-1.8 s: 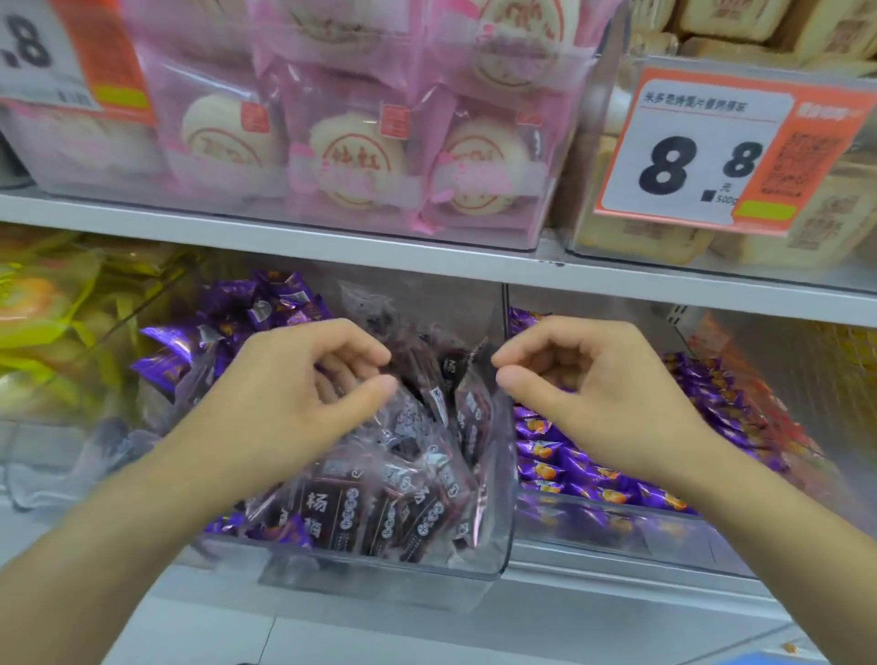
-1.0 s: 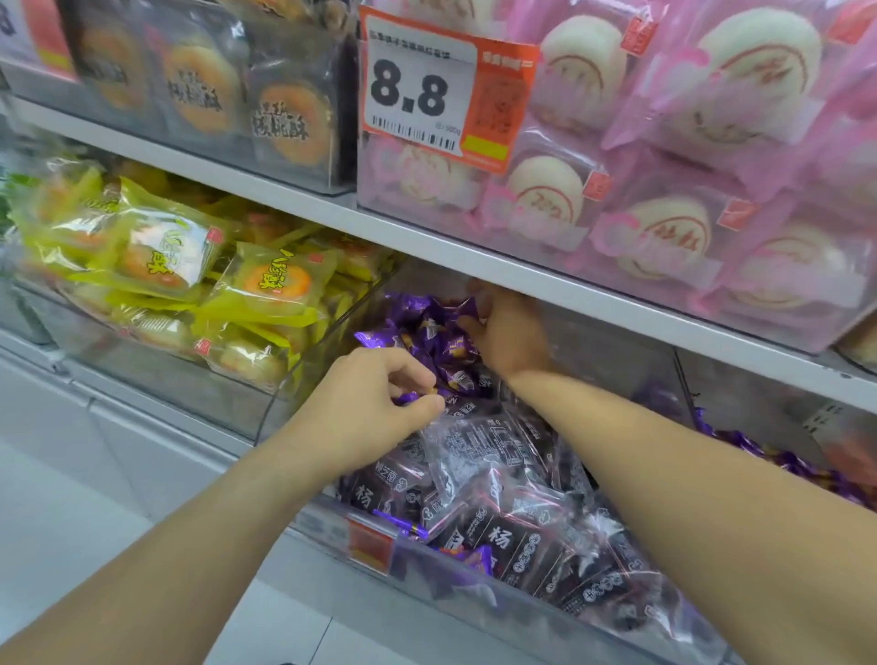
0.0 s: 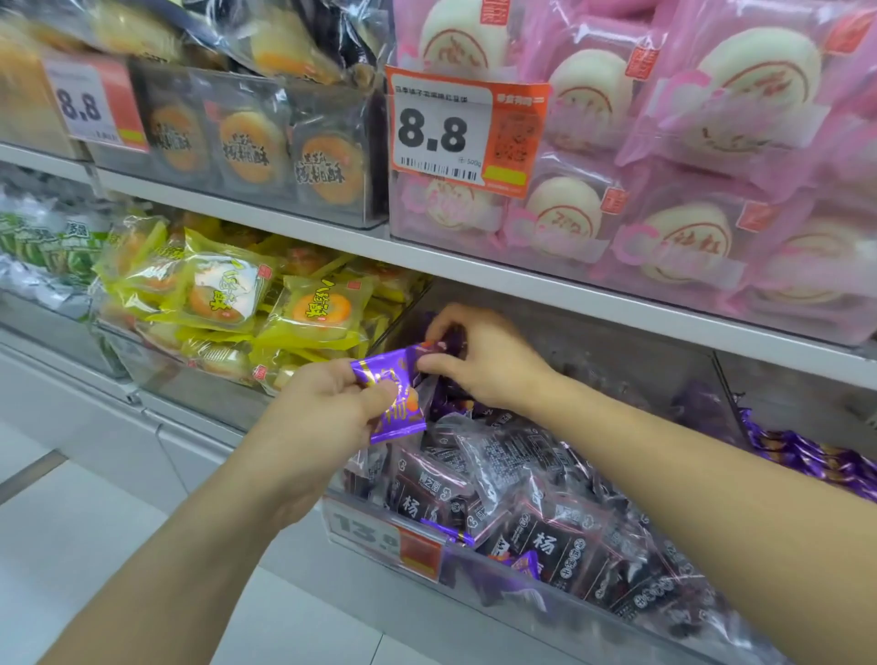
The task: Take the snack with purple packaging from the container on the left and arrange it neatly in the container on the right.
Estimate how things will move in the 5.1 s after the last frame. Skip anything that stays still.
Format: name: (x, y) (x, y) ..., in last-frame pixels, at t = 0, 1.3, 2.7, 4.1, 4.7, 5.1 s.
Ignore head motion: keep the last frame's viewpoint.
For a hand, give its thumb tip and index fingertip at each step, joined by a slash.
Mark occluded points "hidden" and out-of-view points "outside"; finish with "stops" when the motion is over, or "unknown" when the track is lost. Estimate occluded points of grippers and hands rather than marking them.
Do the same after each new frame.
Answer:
purple snack packet: (391, 395) (829, 476) (836, 476) (736, 482) (741, 483) hidden
purple snack packet: (436, 351) outside (871, 506) (739, 504) (742, 509) hidden
left hand: (392, 389)/(407, 386) outside (809, 510)/(773, 459) (806, 504)/(769, 463) (815, 505)/(777, 471) (632, 454)/(638, 439)
right hand: (418, 364)/(431, 344) outside (850, 527)/(872, 484) (735, 514)/(738, 482) (748, 505)/(749, 470) (751, 474)/(751, 466)

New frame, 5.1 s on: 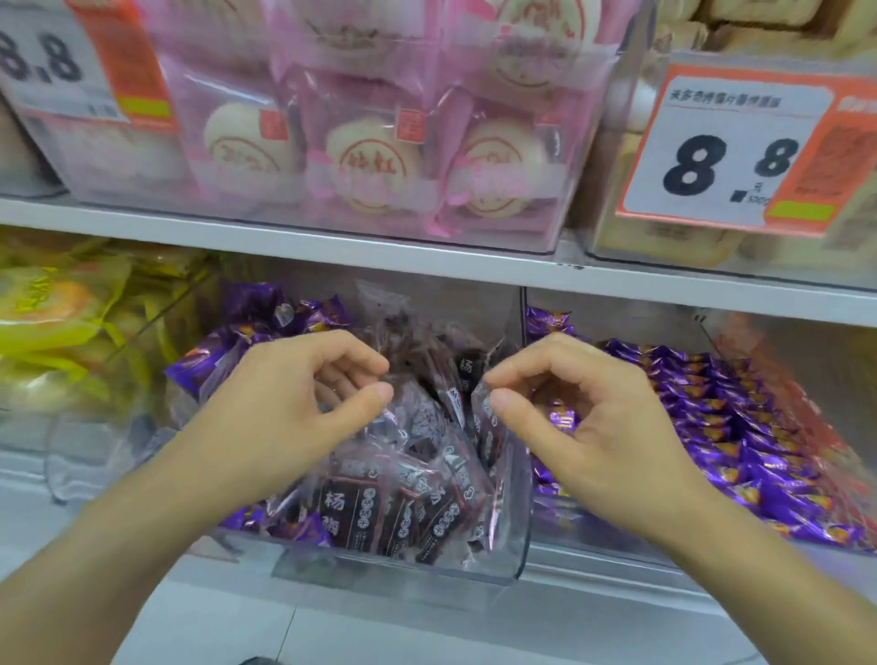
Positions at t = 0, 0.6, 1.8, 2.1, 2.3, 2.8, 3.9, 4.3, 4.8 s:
purple snack packet: (244, 518) (244, 518) (242, 481) (242, 449) (259, 436) (462, 391) (618, 390) (614, 389) (616, 420)
purple snack packet: (308, 531) (308, 531) (305, 524) (307, 511) (346, 441) (555, 386) (715, 390) (722, 383) (722, 377)
left hand: (392, 397)/(395, 381) (217, 472)/(227, 445) (249, 457)/(250, 441) (240, 424)/(236, 416) (255, 411)/(274, 409) (508, 377)/(497, 369) (660, 451)/(634, 355) (675, 440)/(646, 358) (633, 463)/(637, 394)
right hand: (494, 394)/(488, 388) (230, 509)/(223, 497) (297, 537)/(304, 506) (319, 505)/(308, 503) (363, 430)/(363, 431) (607, 388)/(608, 392) (720, 455)/(735, 384) (774, 452)/(733, 371) (776, 430)/(748, 371)

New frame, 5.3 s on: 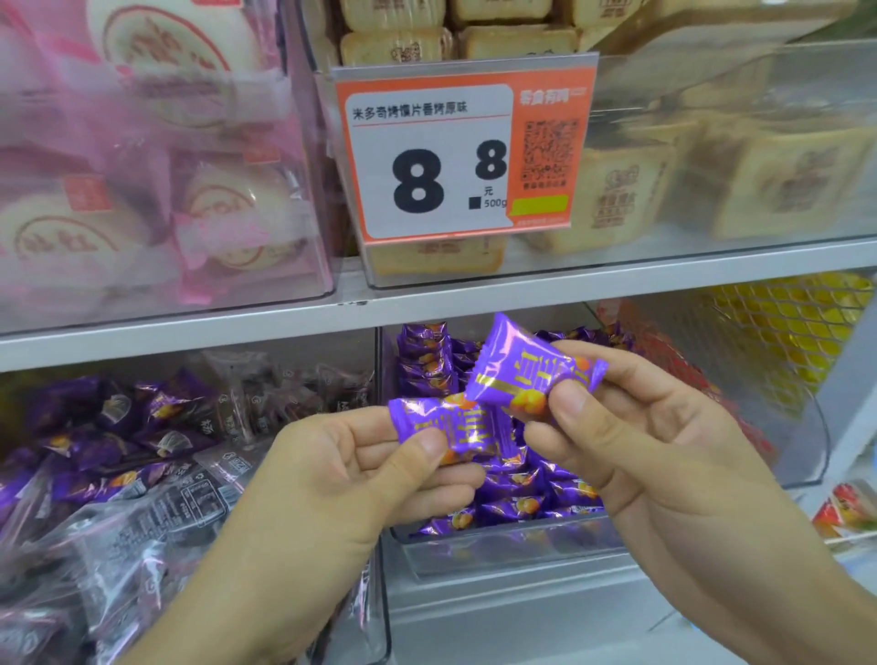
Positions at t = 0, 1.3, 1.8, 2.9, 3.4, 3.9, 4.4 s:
purple snack packet: (452, 426) (446, 439) (427, 481) (427, 504) (428, 508) stops
purple snack packet: (532, 372) (474, 419) (438, 454) (435, 476) (433, 459) stops
left hand: (450, 449)/(474, 434) (403, 450)/(370, 393) (390, 494)/(377, 473) (392, 493)/(384, 471) stops
right hand: (581, 426)/(548, 362) (462, 455)/(463, 405) (423, 502)/(433, 445) (451, 506)/(446, 468) (460, 513)/(444, 456) (444, 515)/(436, 476) (445, 523)/(447, 472)

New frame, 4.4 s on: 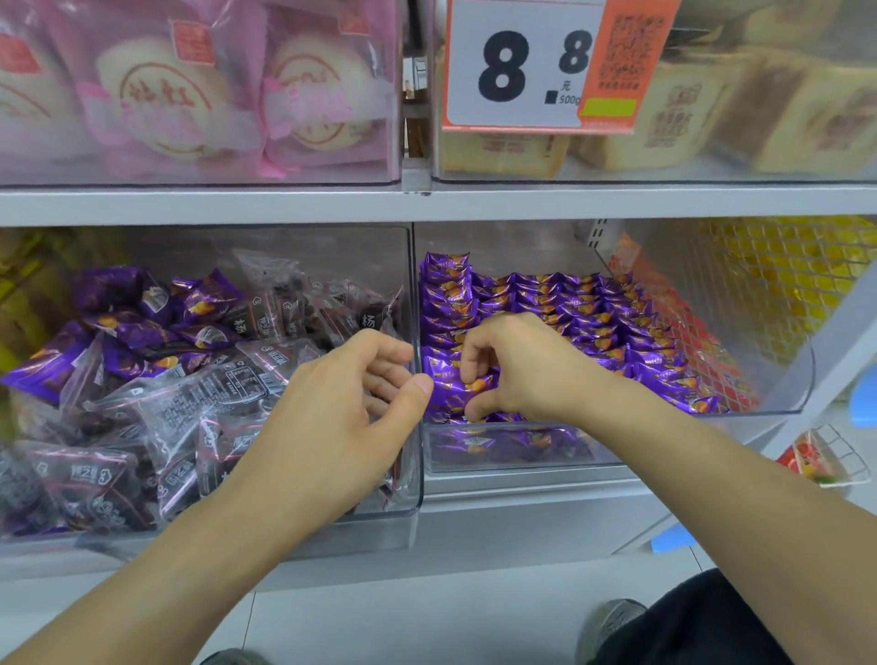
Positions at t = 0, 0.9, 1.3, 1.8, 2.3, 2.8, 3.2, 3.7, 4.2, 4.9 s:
purple snack packet: hidden hidden hidden hidden (146, 336) (144, 329) (228, 389) (387, 376) (521, 368) (500, 383)
purple snack packet: hidden hidden hidden hidden (198, 296) (232, 331) (344, 379) (493, 383) (609, 354) (594, 362)
left hand: (431, 375)/(424, 356) (428, 384)/(423, 358) (393, 374)/(398, 361) (122, 375)/(82, 331) (147, 347)/(131, 311) (156, 334)/(132, 316) (218, 428)/(228, 370) (412, 338)/(386, 384) (540, 352)/(522, 358) (525, 411)/(550, 348)
right hand: (462, 424)/(467, 381) (458, 393)/(464, 390) (452, 356)/(454, 351) (190, 334)/(180, 296) (197, 306)/(189, 289) (235, 348)/(212, 303) (348, 462)/(356, 385) (484, 423)/(480, 378) (628, 380)/(579, 334) (595, 395)/(560, 334)

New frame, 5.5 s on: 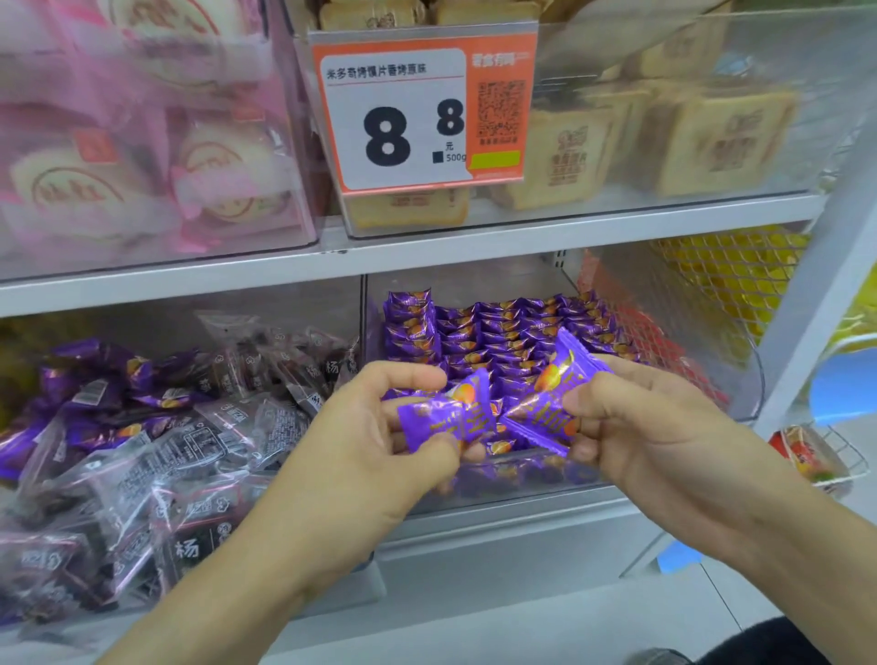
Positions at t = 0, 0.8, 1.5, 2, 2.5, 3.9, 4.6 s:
purple snack packet: (449, 414) (475, 433) (506, 428) (464, 382) (411, 404) (387, 422) (385, 422)
purple snack packet: (554, 394) (526, 446) (501, 451) (474, 397) (430, 415) (413, 439) (415, 436)
left hand: (449, 446)/(453, 387) (480, 406)/(515, 419) (455, 394)/(473, 408) (399, 450)/(368, 364) stops
right hand: (563, 417)/(553, 397) (495, 460)/(497, 397) (496, 485)/(492, 407) (481, 409)/(476, 368) (444, 420)/(432, 389) (432, 431)/(433, 426) (427, 428)/(439, 413)

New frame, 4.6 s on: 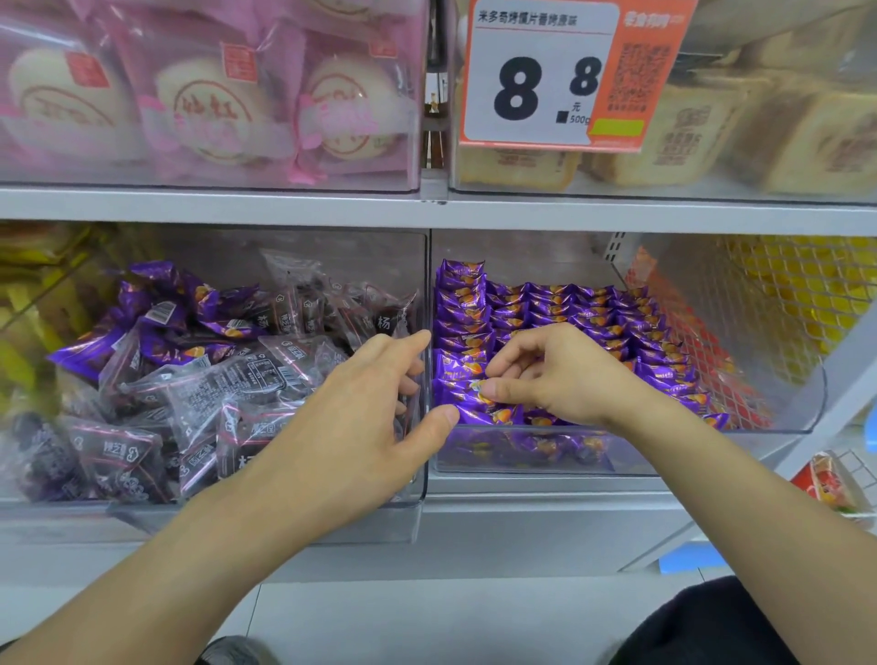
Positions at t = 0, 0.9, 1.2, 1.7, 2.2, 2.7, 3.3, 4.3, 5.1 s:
purple snack packet: (88, 352) (88, 352) (88, 352) (88, 352) (88, 352) (88, 352) (88, 352) (88, 352) (117, 331)
left hand: (461, 406)/(442, 314) (461, 407)/(439, 315) (460, 406)/(440, 318) (460, 411)/(440, 315) (462, 411)/(440, 316) (460, 412)/(441, 315) (458, 410)/(438, 318) (183, 380)/(178, 361) (80, 319)/(83, 329)
right hand: (477, 392)/(489, 380) (497, 419)/(508, 407) (485, 412)/(496, 412) (476, 388)/(500, 394) (470, 387)/(498, 367) (458, 384)/(447, 365) (447, 395)/(434, 360) (226, 346)/(225, 322) (201, 307)/(200, 293)

